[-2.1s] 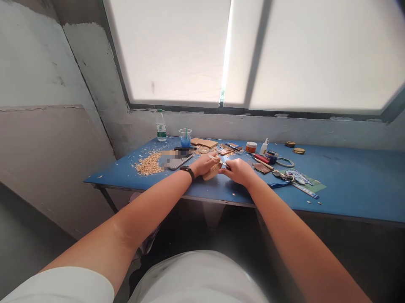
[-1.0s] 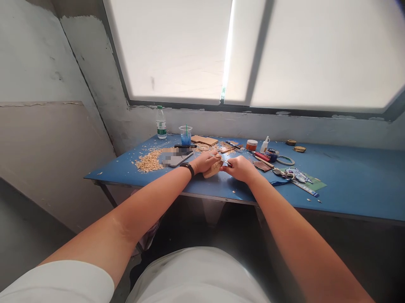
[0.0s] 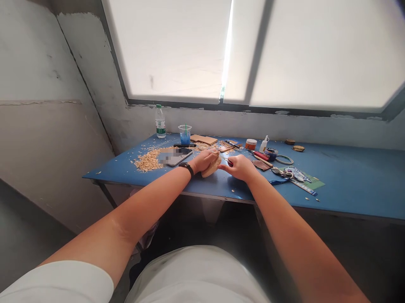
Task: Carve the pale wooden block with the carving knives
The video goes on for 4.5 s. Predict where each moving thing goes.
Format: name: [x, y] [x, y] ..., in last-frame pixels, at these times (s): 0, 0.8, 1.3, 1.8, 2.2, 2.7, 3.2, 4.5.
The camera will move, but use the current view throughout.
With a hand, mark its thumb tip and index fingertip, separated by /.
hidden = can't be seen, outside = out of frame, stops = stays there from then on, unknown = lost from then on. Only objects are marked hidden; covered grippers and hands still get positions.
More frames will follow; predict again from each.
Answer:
pale wooden block: [212, 167] [212, 167] [211, 166] [213, 163] [215, 163] [216, 165] [215, 161] [211, 159]
carving knife with red and black handle: [227, 161] [224, 162] [226, 161] [224, 161] [225, 164] [227, 164] [225, 158] [221, 155]
left hand: [216, 155]/[213, 160] [217, 155]/[212, 159] [217, 148]/[212, 158] [223, 166]/[220, 155] [223, 162]/[221, 153] [222, 156]/[221, 151] [221, 151]/[220, 147] [218, 146]/[221, 153]
right hand: [216, 166]/[234, 168] [220, 164]/[227, 170] [216, 165]/[231, 170] [215, 171]/[225, 167] [215, 169]/[227, 172] [219, 166]/[231, 171] [217, 162]/[231, 166] [212, 157]/[222, 165]

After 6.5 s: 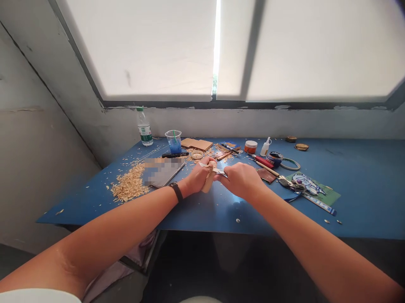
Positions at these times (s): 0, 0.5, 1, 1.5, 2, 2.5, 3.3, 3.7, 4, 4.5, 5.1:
pale wooden block: [209, 178] [208, 173] [203, 174] [199, 173] [203, 175] stops
carving knife with red and black handle: [218, 172] [223, 171] [216, 167] [210, 171] [212, 168] [215, 171] [214, 167] [216, 172] [215, 170] [218, 166] [214, 171]
left hand: [215, 168]/[214, 168] [208, 153]/[212, 165] [206, 155]/[207, 163] [206, 164]/[206, 166] [208, 163]/[209, 163] [210, 166]/[210, 165] [208, 167]/[209, 166] [211, 166]/[210, 167] [210, 167]/[210, 167] [206, 158]/[206, 165] [211, 166]/[211, 166]
right hand: [213, 175]/[227, 180] [212, 173]/[231, 179] [207, 174]/[224, 174] [202, 181]/[220, 181] [205, 174]/[217, 177] [209, 177]/[222, 177] [209, 172]/[222, 176] [209, 176]/[225, 180] [209, 173]/[223, 179] [207, 173]/[223, 175] [210, 174]/[223, 180]

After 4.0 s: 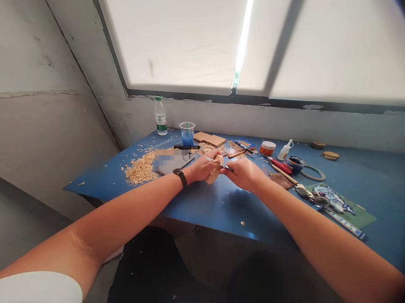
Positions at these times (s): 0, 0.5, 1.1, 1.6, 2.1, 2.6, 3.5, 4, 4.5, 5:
carving knife with red and black handle: [225, 167] [228, 162] [224, 167] [228, 165] [221, 166] [220, 163] [236, 161] [243, 159] stops
left hand: [219, 163]/[220, 162] [217, 153]/[216, 160] [221, 161]/[221, 162] [217, 154]/[216, 160] [220, 164]/[219, 163] [213, 161]/[217, 159] [212, 160]/[215, 154] [214, 161]/[217, 153] [214, 158]/[215, 153] [215, 159]/[212, 155]
right hand: [218, 169]/[232, 177] [215, 167]/[233, 173] [218, 169]/[232, 177] [214, 168]/[233, 175] [215, 169]/[227, 177] [215, 166]/[227, 172] [225, 163]/[239, 167] [236, 161]/[247, 165] stops

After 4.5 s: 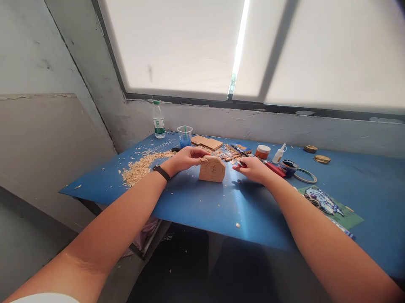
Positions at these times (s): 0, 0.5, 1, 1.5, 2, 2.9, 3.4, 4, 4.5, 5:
carving knife with red and black handle: [240, 164] [239, 163] [241, 154] [244, 149] [237, 153] [221, 166] stops
left hand: [211, 162]/[213, 156] [213, 163]/[210, 159] [213, 163]/[214, 157] [212, 162]/[218, 160] [222, 184]/[225, 159] [222, 159]/[224, 156] [220, 151]/[227, 154] [217, 155]/[221, 156] [220, 158]/[223, 157] [216, 164]/[224, 158]
right hand: [234, 167]/[245, 169] [233, 167]/[244, 170] [239, 162]/[240, 160] [242, 159]/[242, 159] [233, 157]/[239, 163] [217, 168]/[219, 170] [218, 163]/[226, 172] [216, 164]/[219, 169] [217, 165]/[226, 179] [217, 165]/[222, 174]

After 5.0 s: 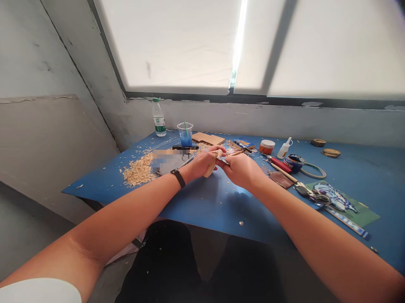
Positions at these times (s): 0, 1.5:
left hand: [217, 160]/[225, 154] [220, 148]/[227, 152]

